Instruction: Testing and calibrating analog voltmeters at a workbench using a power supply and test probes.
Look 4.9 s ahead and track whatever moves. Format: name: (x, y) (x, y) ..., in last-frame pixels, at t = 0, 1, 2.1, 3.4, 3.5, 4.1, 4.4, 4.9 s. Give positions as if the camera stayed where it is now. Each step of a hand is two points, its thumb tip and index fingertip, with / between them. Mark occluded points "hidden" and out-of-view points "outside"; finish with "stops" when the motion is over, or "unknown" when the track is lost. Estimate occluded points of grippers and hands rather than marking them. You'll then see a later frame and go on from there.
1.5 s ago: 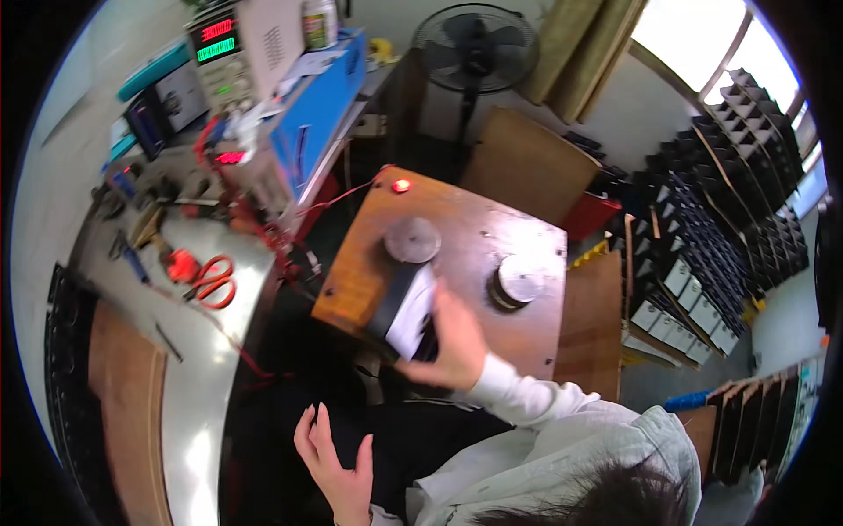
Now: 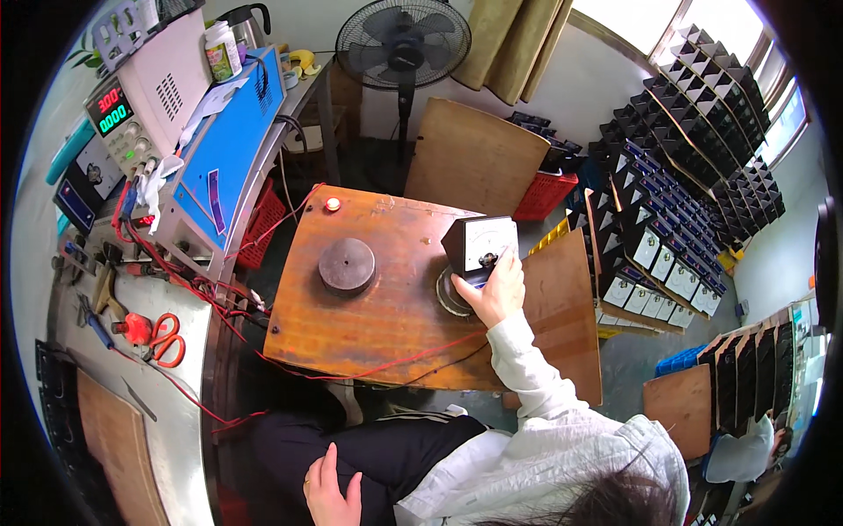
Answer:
analog voltmeter with blue terminal panel: (479, 250) (365, 213) (192, 502) outside hidden outside hidden hidden
red alligator clip lead: hidden hidden (242, 476) (305, 504) (304, 496) (308, 437) (306, 455) (344, 485)
black alligator clip lead: hidden hidden (247, 515) (300, 511) (299, 503) (299, 476) (299, 463) (303, 467)
left hand: (357, 473)/(333, 446) (305, 518)/(283, 512) (220, 509)/(154, 510) unknown
right hand: (457, 280)/(513, 245) (340, 258)/(386, 205) (255, 484)/(239, 469) (307, 513)/(302, 508) (305, 506)/(301, 501) (304, 450)/(302, 441) (305, 466)/(299, 458) (339, 494)/(332, 487)

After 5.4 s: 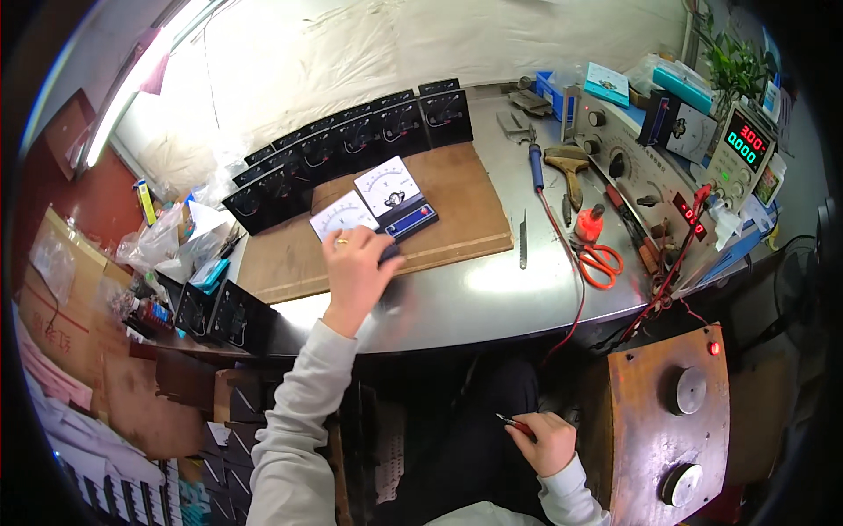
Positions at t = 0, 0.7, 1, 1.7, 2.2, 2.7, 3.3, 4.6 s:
analog voltmeter with blue terminal panel: (350, 233) (460, 320) (464, 322) (459, 322) (459, 324) (694, 458) (701, 471) (708, 368)
red alligator clip lead: (523, 429) (497, 401) (475, 394) (505, 367) (509, 370) hidden hidden hidden
black alligator clip lead: (512, 422) (478, 383) (456, 378) (457, 381) (463, 384) hidden hidden hidden
left hand: (396, 261)/(390, 240) (465, 329)/(412, 257) (469, 345)/(416, 258) (455, 344)/(412, 259) (461, 356)/(417, 269) (531, 476)/(557, 429) (535, 463)/(560, 412) (482, 453)/(495, 411)
right hand: (511, 430)/(520, 424) (479, 394)/(491, 389) (458, 393)/(469, 383) (499, 371)/(513, 367) (484, 382)/(525, 333) (664, 463)/(712, 472) (683, 466)/(715, 491) (685, 375)/(729, 389)

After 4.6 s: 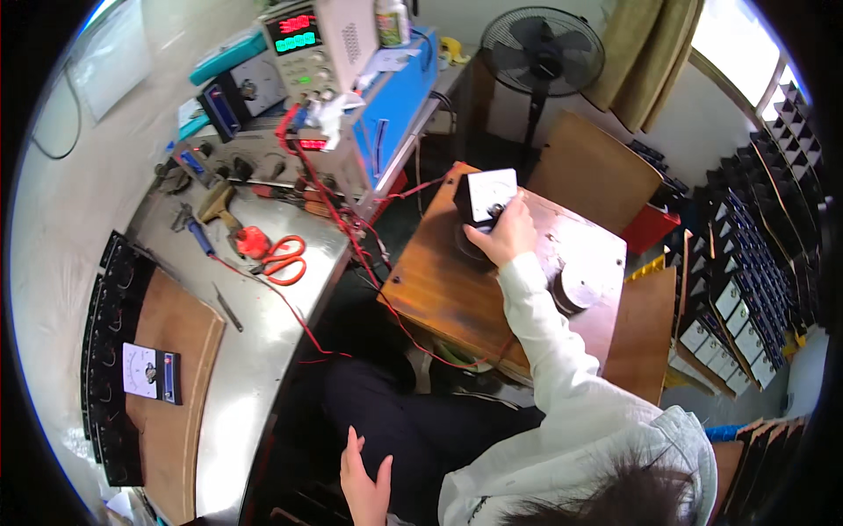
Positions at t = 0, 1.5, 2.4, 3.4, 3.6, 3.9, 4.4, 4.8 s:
analog voltmeter with blue terminal panel: (487, 200) (377, 339) (275, 412) (251, 406) (257, 397) (260, 464) outside outside
red alligator clip lead: hidden (394, 369) (342, 404) (319, 393) (344, 374) (361, 428) outside outside
black alligator clip lead: hidden hidden (315, 461) (292, 459) (300, 445) (311, 488) outside outside
left hand: (389, 458)/(353, 429) (395, 391)/(385, 375) (293, 424)/(207, 409) (272, 423)/(196, 397) (275, 417)/(211, 397) (284, 469)/(242, 492) outside outside
right hand: (470, 229)/(524, 192) (381, 350)/(384, 355) (311, 402)/(279, 362) (324, 401)/(321, 387) (342, 379)/(342, 371) (351, 446)/(345, 434) outside outside

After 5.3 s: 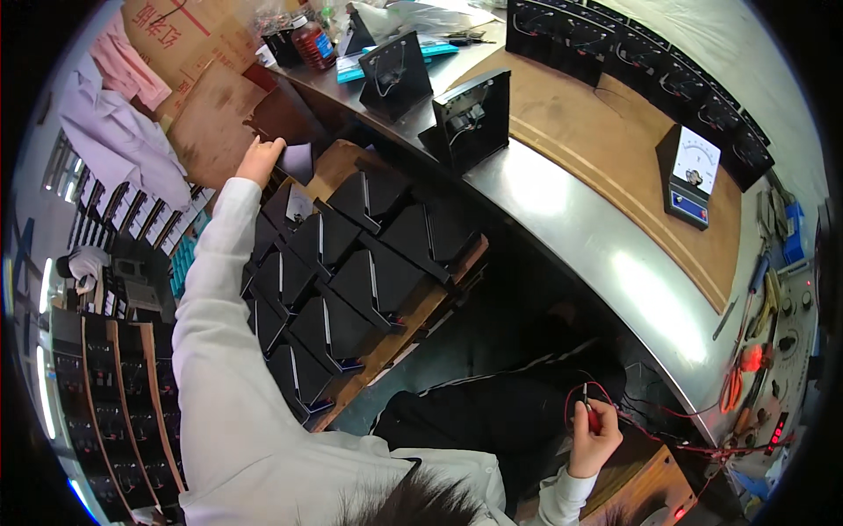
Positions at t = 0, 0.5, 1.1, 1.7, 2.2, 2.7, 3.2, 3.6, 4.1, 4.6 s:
analog voltmeter with blue terminal panel: (690, 175) (690, 175) (693, 193) (683, 355) (683, 355) (686, 355) (685, 355) (633, 494) outside outside
red alligator clip lead: (593, 418) (599, 445) (618, 497) (625, 414) (649, 436) (652, 413) (661, 420) hidden hidden hidden
black alligator clip lead: (538, 400) (596, 427) (622, 477) (629, 393) (632, 397) (634, 396) (630, 396) hidden hidden hidden
left hand: (267, 162)/(284, 143) (336, 203)/(347, 191) (678, 196)/(670, 116) (659, 365)/(697, 270) (653, 357)/(702, 273) (658, 366)/(698, 276) (655, 367)/(697, 277) (584, 486)/(645, 463) (582, 468)/(639, 457) (564, 477)/(623, 466)
right hand: (577, 405)/(585, 404) (588, 427)/(596, 424) (616, 478)/(620, 480) (619, 399)/(631, 408) (639, 428)/(652, 433) (645, 411)/(655, 412) (647, 404)/(689, 399) (595, 491)/(633, 524) outside outside

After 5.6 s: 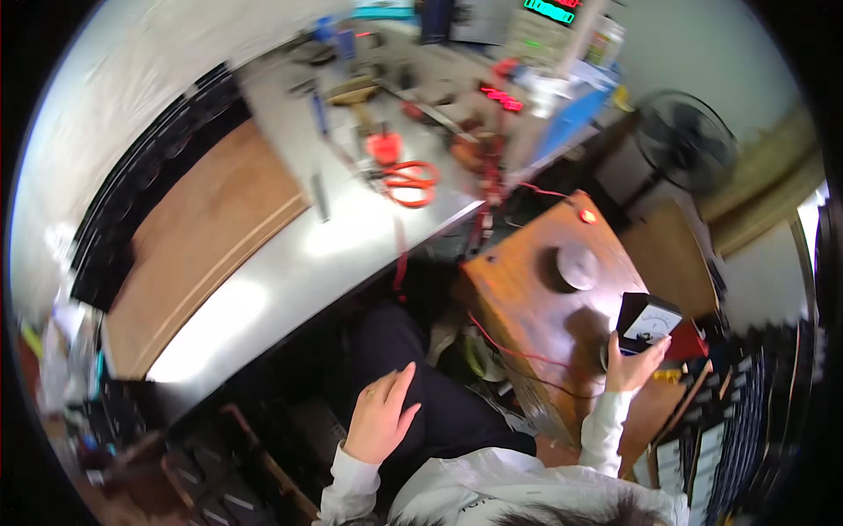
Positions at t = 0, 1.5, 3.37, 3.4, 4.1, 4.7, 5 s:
analog voltmeter with blue terminal panel: (647, 323) (297, 299) hidden hidden hidden hidden hidden
analog voltmeter with blue terminal panel: (108, 264) (108, 264) (93, 272) (98, 265) (229, 279) (302, 298) (304, 298)
red alligator clip lead: hidden (369, 329) (386, 374) (389, 373) (433, 364) (346, 370) (363, 354)
black alligator clip lead: hidden (327, 359) (367, 373) (370, 371) (416, 364) (326, 361) (329, 363)
left hand: (415, 407)/(406, 360) (300, 331)/(235, 263) (85, 266)/(68, 237) (95, 262)/(79, 231) (278, 308)/(247, 291) (297, 329)/(234, 265) (296, 328)/(232, 265)
right hand: (614, 331)/(666, 330) (362, 339)/(374, 324) (373, 380)/(370, 367) (375, 379)/(373, 366) (420, 371)/(424, 360) (336, 367)/(341, 359) (348, 368)/(360, 350)

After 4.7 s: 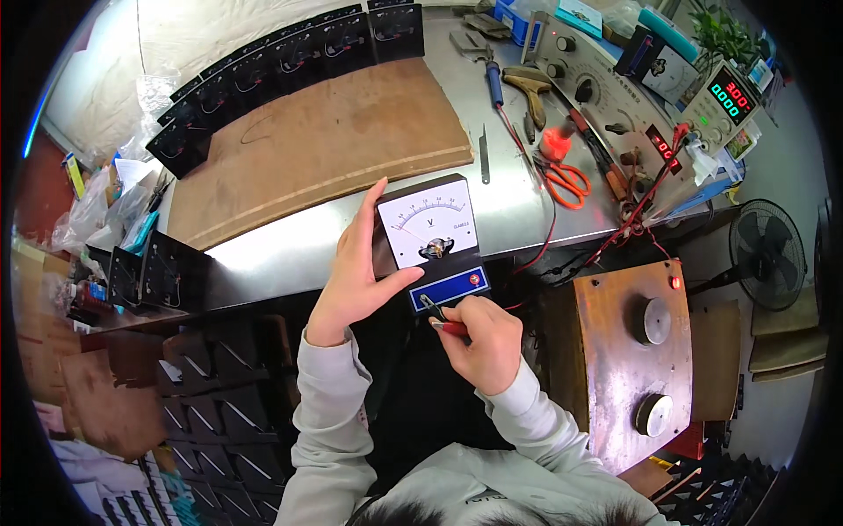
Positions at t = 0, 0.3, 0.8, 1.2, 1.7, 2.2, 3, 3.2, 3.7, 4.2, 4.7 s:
analog voltmeter with blue terminal panel: (433, 242) (433, 242) (430, 241) (431, 240) (677, 376) (708, 420) (709, 416) (706, 413) (641, 332) (425, 248) (423, 249)
red alligator clip lead: (452, 327) (476, 319) (487, 290) (485, 290) hidden hidden hidden hidden hidden (473, 304) (472, 304)
left hand: (417, 270)/(384, 180) (414, 268)/(381, 179) (417, 273)/(382, 177) (417, 272)/(379, 184) (521, 387)/(540, 341) (519, 387)/(542, 358) (506, 398)/(531, 365) (500, 395)/(527, 361) (482, 368)/(478, 322) (418, 286)/(374, 179) (419, 285)/(371, 177)
right hand: (441, 322)/(454, 316) (454, 327)/(476, 314) (483, 298)/(496, 291) (477, 300)/(503, 268) (593, 387)/(654, 379) (647, 404)/(680, 430) (647, 404)/(682, 427) (645, 405)/(678, 427) (586, 363)/(651, 348) (458, 304)/(497, 256) (464, 313)/(502, 268)

